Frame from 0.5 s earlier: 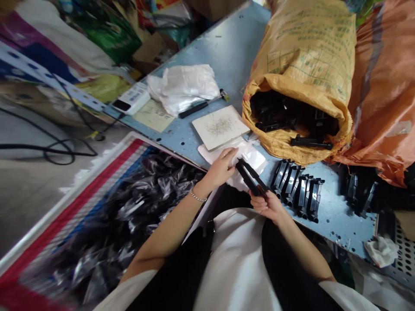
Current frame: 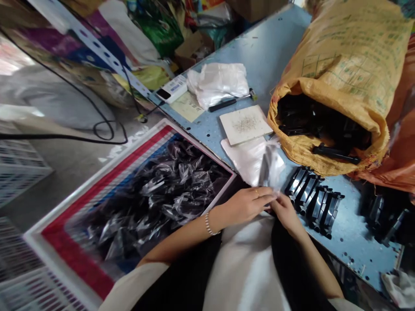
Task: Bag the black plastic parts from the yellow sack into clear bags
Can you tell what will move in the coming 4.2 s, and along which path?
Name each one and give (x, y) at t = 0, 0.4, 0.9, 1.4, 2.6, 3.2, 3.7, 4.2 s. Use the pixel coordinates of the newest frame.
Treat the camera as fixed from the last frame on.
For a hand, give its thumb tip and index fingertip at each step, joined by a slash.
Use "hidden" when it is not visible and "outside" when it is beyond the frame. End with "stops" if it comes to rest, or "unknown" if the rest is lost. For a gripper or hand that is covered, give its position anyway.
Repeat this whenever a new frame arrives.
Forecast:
pair of black plastic parts: (296, 182) (296, 182) (294, 180) (294, 182) (275, 169) (213, 182) hidden hidden
pair of black plastic parts: (307, 194) (307, 194) (307, 194) (307, 194) (307, 194) (305, 195) (299, 184) (297, 179)
clear plastic bag: hidden (262, 163) (262, 163) (266, 166) (281, 165) (220, 180) hidden hidden
left hand: (266, 208)/(277, 197) (222, 177)/(223, 174) (262, 168)/(260, 167) (265, 164)/(260, 166) (271, 196)/(289, 188) (203, 197)/(215, 197) (254, 173)/(254, 172) (263, 161)/(261, 162)
right hand: (268, 197)/(266, 199) (305, 182)/(299, 177) (308, 174)/(300, 169) (297, 195)/(293, 200) (275, 184)/(274, 188) (317, 185)/(307, 176) (315, 184)/(310, 177) (294, 194)/(292, 199)

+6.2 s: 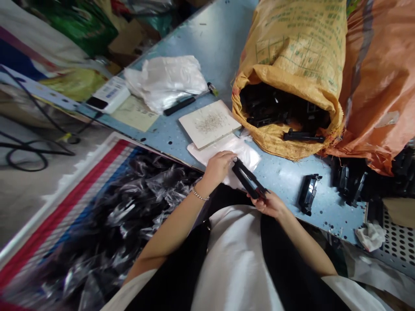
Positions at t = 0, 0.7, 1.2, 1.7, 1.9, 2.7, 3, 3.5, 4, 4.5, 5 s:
pair of black plastic parts: (249, 180) (238, 178) hidden hidden hidden hidden hidden hidden hidden hidden hidden
pair of black plastic parts: (309, 194) (309, 194) (301, 196) (264, 182) (253, 179) (246, 181) (208, 220) hidden hidden hidden hidden
pair of black plastic parts: (303, 136) (303, 136) (303, 136) (303, 136) (303, 136) (303, 136) (303, 136) (303, 136) (304, 137) (259, 159) (295, 175)
clear plastic bag: (239, 161) (237, 171) hidden hidden hidden hidden hidden hidden hidden hidden hidden
clear plastic bag: hidden hidden (231, 160) (235, 164) (240, 162) (252, 167) (221, 197) hidden hidden hidden hidden
left hand: (230, 160)/(238, 157) (242, 210)/(252, 195) (237, 176)/(239, 174) (234, 159)/(237, 159) (232, 161)/(241, 154) (247, 202)/(263, 192) (222, 211)/(228, 197) unknown
right hand: (256, 193)/(254, 196) (258, 196)/(253, 193) (310, 183)/(301, 177) (267, 195)/(265, 199) (257, 192)/(253, 191) (257, 189)/(258, 193) (248, 209)/(243, 199) (257, 189)/(253, 186) (310, 139)/(305, 135) (268, 172)/(269, 168) (301, 163)/(292, 172)

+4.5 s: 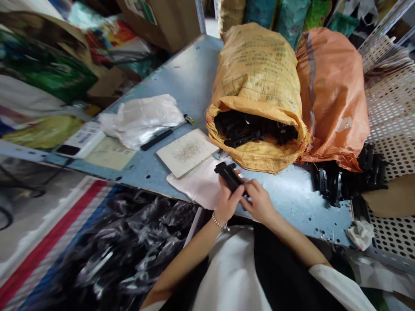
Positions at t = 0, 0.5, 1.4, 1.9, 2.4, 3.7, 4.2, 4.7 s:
pair of black plastic parts: (232, 180) (266, 190) (276, 204) (279, 207) stops
pair of black plastic parts: hidden hidden hidden (254, 174) (254, 183) (277, 205) stops
pair of black plastic parts: hidden hidden hidden hidden hidden (266, 143) (267, 179) (254, 183)
left hand: (238, 188)/(229, 171) (269, 191)/(262, 175) (274, 190)/(275, 181) (251, 171)/(256, 162) (258, 185)/(249, 167) (255, 175)/(255, 168) (272, 185)/(267, 178) (257, 176)/(253, 174)
right hand: (245, 190)/(246, 186) (272, 176)/(269, 185) (246, 139)/(240, 136) (257, 174)/(246, 172) (258, 181)/(261, 176) (270, 147)/(267, 149) (271, 172)/(271, 170) (249, 208)/(253, 204)

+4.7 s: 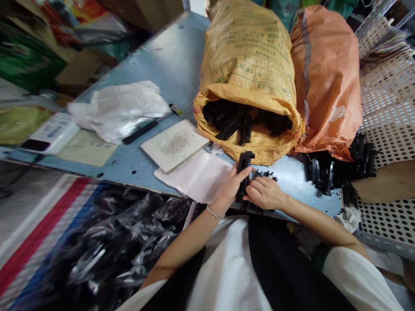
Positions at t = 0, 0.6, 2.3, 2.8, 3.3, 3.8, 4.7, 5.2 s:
pair of black plastic parts: (244, 174) (270, 181) stops
pair of black plastic parts: (245, 129) (248, 131) (257, 175) stops
pair of black plastic parts: (230, 127) (230, 127) (241, 140) (247, 178) (229, 176) (246, 184) (230, 190) (229, 192)
clear plastic bag: (199, 175) (199, 175) (199, 175) (199, 175) (199, 175) (199, 175) (202, 184) (205, 183)
left hand: (251, 168)/(247, 165) (246, 173)/(243, 161) (242, 170)/(231, 155) (250, 174)/(251, 168) (233, 173)/(230, 163) (249, 176)/(243, 166) (213, 178)/(209, 179) (200, 180)/(208, 177)
right hand: (242, 199)/(247, 196) (246, 139)/(252, 135) (249, 151)/(251, 149) (253, 164)/(255, 164) (251, 197)/(251, 192) (263, 199)/(264, 181) (251, 196)/(240, 205) (243, 196)/(235, 202)

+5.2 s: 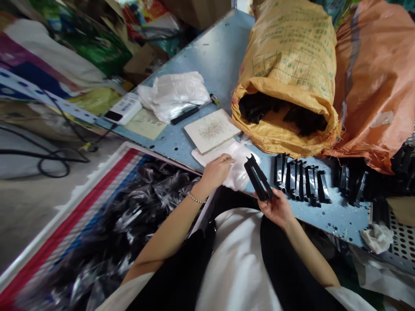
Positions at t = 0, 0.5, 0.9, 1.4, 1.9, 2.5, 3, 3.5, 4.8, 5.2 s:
pair of black plastic parts: (295, 179) (295, 179) (295, 179) (295, 179) (295, 179) (295, 179) (295, 179) (290, 181) (259, 169) (256, 172)
pair of black plastic parts: (281, 171) (281, 171) (281, 171) (281, 171) (269, 175) (251, 177) (235, 168) hidden hidden hidden
pair of black plastic parts: (259, 179) (248, 170) (230, 173) (118, 189) hidden hidden hidden hidden hidden hidden
clear plastic bag: (237, 167) (247, 168) (230, 171) (129, 191) hidden hidden hidden hidden hidden hidden
clear plastic bag: hidden hidden hidden hidden hidden hidden hidden (230, 163) (236, 163) (240, 167)
left hand: (229, 165)/(236, 164) (247, 196)/(263, 184) (240, 211)/(252, 202) (118, 186)/(110, 184) (242, 171)/(242, 173) (230, 165)/(240, 156) (245, 202)/(254, 188) (195, 174)/(194, 174) (226, 170)/(235, 168) (235, 170)/(241, 155)
right hand: (267, 187)/(258, 191) (262, 180)/(255, 190) (246, 198)/(235, 199) (259, 189)/(250, 185) (279, 163)/(273, 161) (257, 185)/(254, 188) (251, 193)/(246, 184) (289, 168)/(281, 166) (259, 181)/(254, 180) (258, 186)/(251, 186)

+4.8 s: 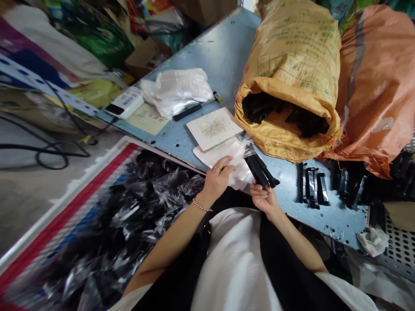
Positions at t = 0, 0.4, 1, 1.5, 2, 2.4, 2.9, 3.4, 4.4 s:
pair of black plastic parts: (320, 188) (320, 188) (320, 188) (320, 188) (320, 188) (320, 188) (320, 188) (320, 188) (268, 180)
pair of black plastic parts: (307, 185) (307, 185) (307, 185) (301, 182) (285, 186) (255, 175) (247, 173) hidden hidden
pair of black plastic parts: (261, 169) (258, 173) (183, 214) hidden hidden hidden hidden hidden hidden
clear plastic bag: (238, 162) (242, 166) (180, 212) hidden hidden hidden hidden hidden hidden
clear plastic bag: hidden hidden (232, 163) (232, 163) (239, 164) (241, 167) (246, 169) hidden hidden
left hand: (228, 169)/(237, 167) (237, 170)/(243, 154) (196, 213)/(194, 207) (210, 198)/(205, 205) (242, 163)/(239, 166) (237, 171)/(248, 161) (250, 205)/(258, 195) (217, 205)/(213, 210) (237, 166)/(240, 166)
right hand: (260, 182)/(255, 180) (259, 186)/(252, 186) (281, 184)/(275, 178) (302, 192)/(308, 188) (287, 199)/(282, 196) (259, 184)/(249, 183) (254, 194)/(253, 183) (320, 196)/(325, 191) (271, 195)/(260, 194)

